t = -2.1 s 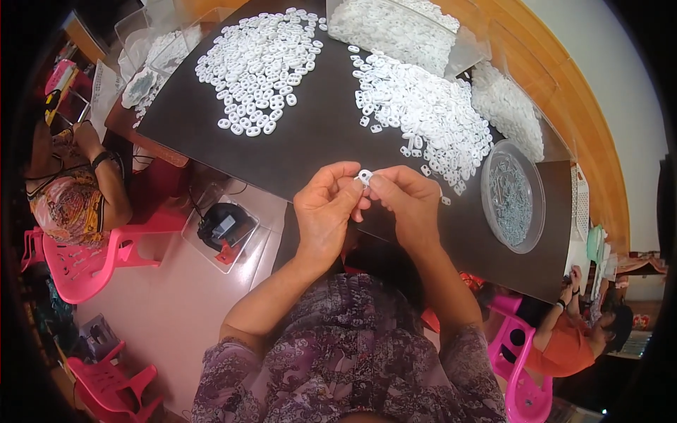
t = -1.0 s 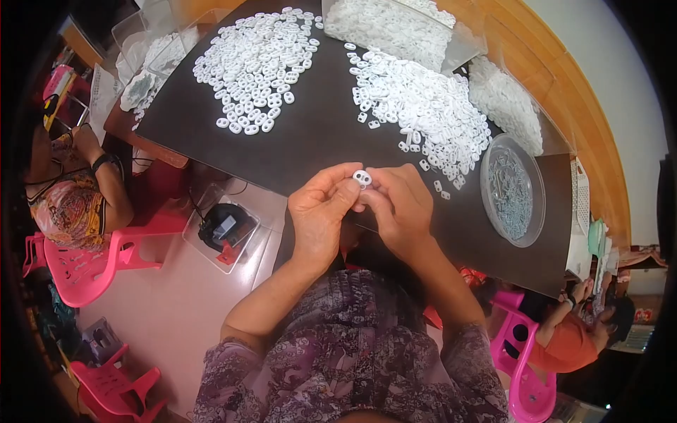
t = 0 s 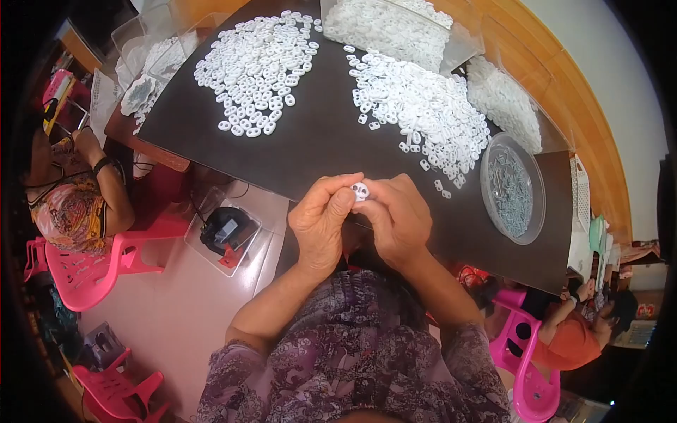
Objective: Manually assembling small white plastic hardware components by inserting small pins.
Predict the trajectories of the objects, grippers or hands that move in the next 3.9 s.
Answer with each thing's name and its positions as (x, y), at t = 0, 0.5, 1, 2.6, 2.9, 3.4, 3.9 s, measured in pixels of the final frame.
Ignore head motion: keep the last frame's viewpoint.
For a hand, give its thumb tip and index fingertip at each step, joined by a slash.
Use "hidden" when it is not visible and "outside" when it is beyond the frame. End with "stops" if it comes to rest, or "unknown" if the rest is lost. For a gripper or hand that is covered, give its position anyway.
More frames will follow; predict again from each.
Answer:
small white plastic insert: hidden hidden hidden hidden (402, 175) (387, 172) hidden
left hand: (351, 190)/(356, 175) (344, 193)/(348, 180) (355, 189)/(362, 178) (409, 168)/(406, 167) (402, 171)/(400, 177) (382, 167)/(385, 173) (380, 174)/(383, 174)
right hand: (358, 201)/(368, 183) (347, 206)/(362, 186) (365, 199)/(373, 184) (461, 173)/(463, 168) (433, 172)/(437, 175) (432, 170)/(437, 170) (405, 188)/(408, 179)

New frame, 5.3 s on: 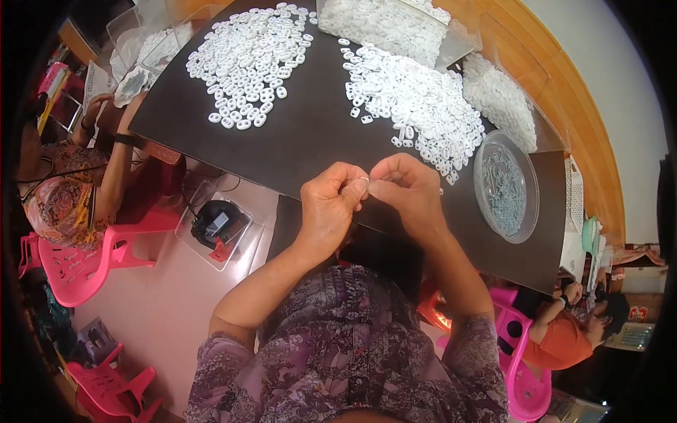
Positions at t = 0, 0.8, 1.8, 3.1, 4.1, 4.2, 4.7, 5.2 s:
white oval plastic housing: hidden hidden hidden (387, 175) (374, 175) (372, 175) (361, 179) (360, 179)
left hand: (364, 179)/(365, 182) (362, 175)/(364, 175) (361, 168)/(364, 167) (361, 174)/(363, 166) (356, 179)/(357, 174) (355, 178)/(356, 175) (354, 180)/(354, 177) (358, 183)/(365, 170)
right hand: (372, 186)/(373, 175) (374, 182)/(373, 177) (401, 133)/(411, 136) (395, 177)/(391, 177) (384, 172)/(377, 177) (383, 172)/(376, 178) (372, 178)/(366, 182) (372, 181)/(368, 182)

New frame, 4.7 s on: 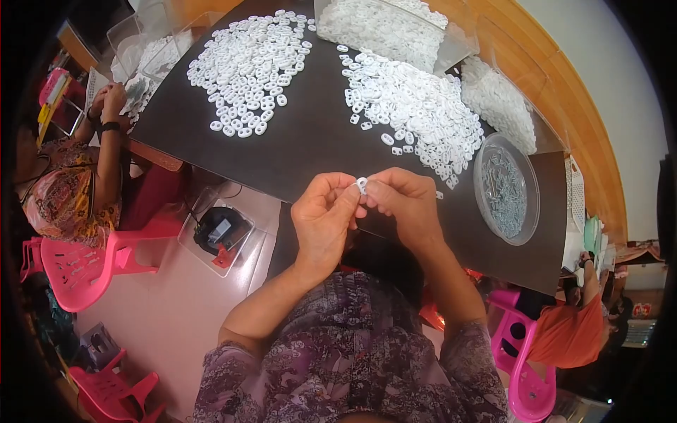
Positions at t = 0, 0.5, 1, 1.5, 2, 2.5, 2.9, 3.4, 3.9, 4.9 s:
white oval plastic housing: (362, 185) (361, 185) (363, 180) (366, 186) (365, 194) (358, 198) (355, 202) (350, 206) (358, 205) hidden
left hand: (354, 186)/(355, 183) (359, 189)/(365, 176) (358, 182)/(361, 170) (358, 185)/(363, 174) (357, 193)/(363, 179) (346, 194)/(352, 184) (343, 201)/(349, 187) (337, 205)/(344, 195) (340, 204)/(351, 194) (390, 153)/(395, 150)
right hand: (372, 184)/(366, 188) (372, 187)/(368, 188) (370, 193)/(375, 172) (365, 197)/(379, 176) (358, 207)/(376, 185) (357, 205)/(367, 185) (350, 213)/(365, 190) (349, 212)/(358, 194) (357, 212)/(366, 194) (464, 152)/(463, 144)

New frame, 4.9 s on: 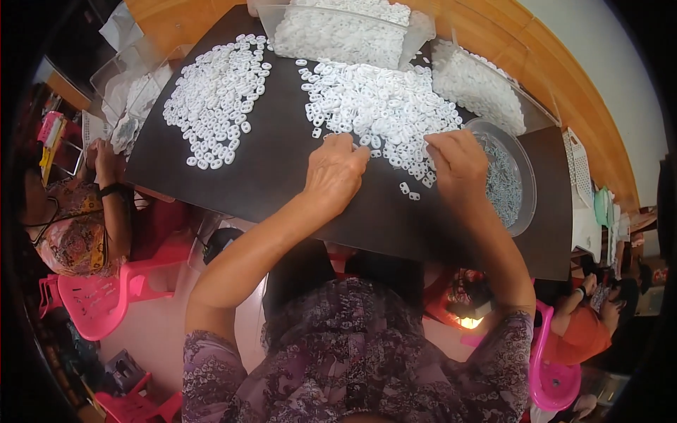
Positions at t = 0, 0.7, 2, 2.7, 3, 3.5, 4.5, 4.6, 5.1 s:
small white plastic insert: hidden (368, 186) hidden hidden (354, 182) hidden hidden hidden (347, 164)
small metal spring pin: hidden hidden (372, 173) (370, 171) (364, 166) (365, 167) (380, 162) (380, 163) (379, 168)
left hand: (358, 159)/(363, 156) (364, 185)/(361, 180) (364, 172)/(362, 172) (366, 169)/(362, 174) (363, 161)/(357, 173) (363, 161)/(357, 170) (361, 164)/(356, 163) (363, 161)/(357, 158) (351, 168)/(347, 165)
right hand: (433, 146)/(431, 138) (408, 175)/(406, 169) (375, 177)/(375, 169) (374, 176)/(373, 171) (369, 172)/(370, 169) (367, 173)/(368, 169) (386, 153)/(384, 154) (392, 152)/(390, 154) (386, 172)/(385, 169)

